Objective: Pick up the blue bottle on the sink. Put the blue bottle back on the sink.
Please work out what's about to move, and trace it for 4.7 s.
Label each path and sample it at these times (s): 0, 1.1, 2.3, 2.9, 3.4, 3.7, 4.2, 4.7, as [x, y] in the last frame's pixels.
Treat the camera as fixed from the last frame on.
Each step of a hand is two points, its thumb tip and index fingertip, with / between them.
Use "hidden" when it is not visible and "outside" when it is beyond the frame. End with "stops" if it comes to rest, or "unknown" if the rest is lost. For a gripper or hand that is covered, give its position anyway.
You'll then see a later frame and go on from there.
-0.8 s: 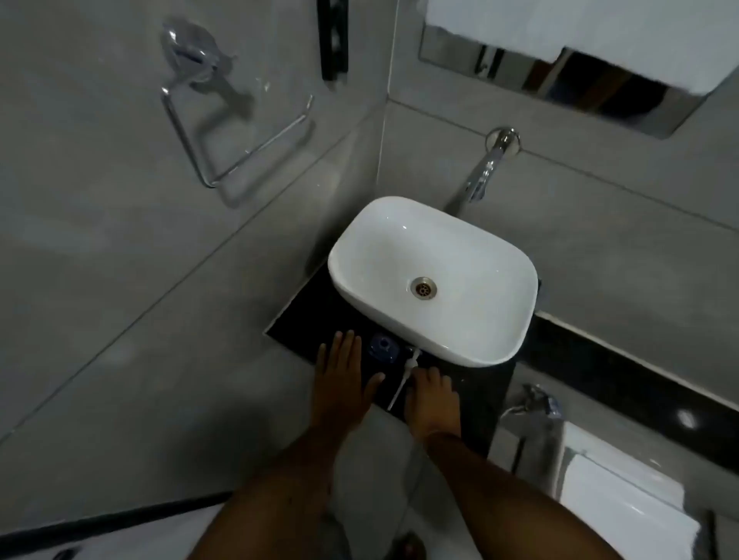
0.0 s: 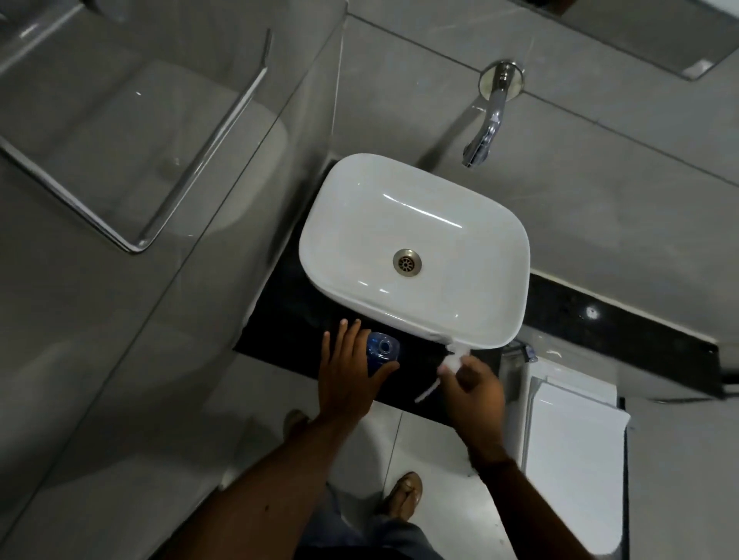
blue bottle: [382, 350] [379, 349] [381, 350] [378, 352] [380, 352] [381, 352] [338, 332] [282, 319]
white pump dispenser top: [450, 364] [389, 344] [390, 344] [385, 348] [388, 347] [389, 347] [342, 326] [283, 311]
left hand: [396, 362]/[363, 332] [384, 355]/[363, 334] [375, 354]/[364, 336] [388, 361]/[364, 334] [395, 364]/[366, 338] [397, 364]/[366, 333] [352, 341]/[321, 311] [293, 327]/[268, 300]
right hand: [442, 371]/[448, 368] [380, 363]/[401, 367] [371, 369]/[401, 329] [371, 386]/[372, 375] [407, 357]/[402, 349] [400, 349]/[383, 351] [358, 327]/[345, 328] [302, 317]/[290, 323]

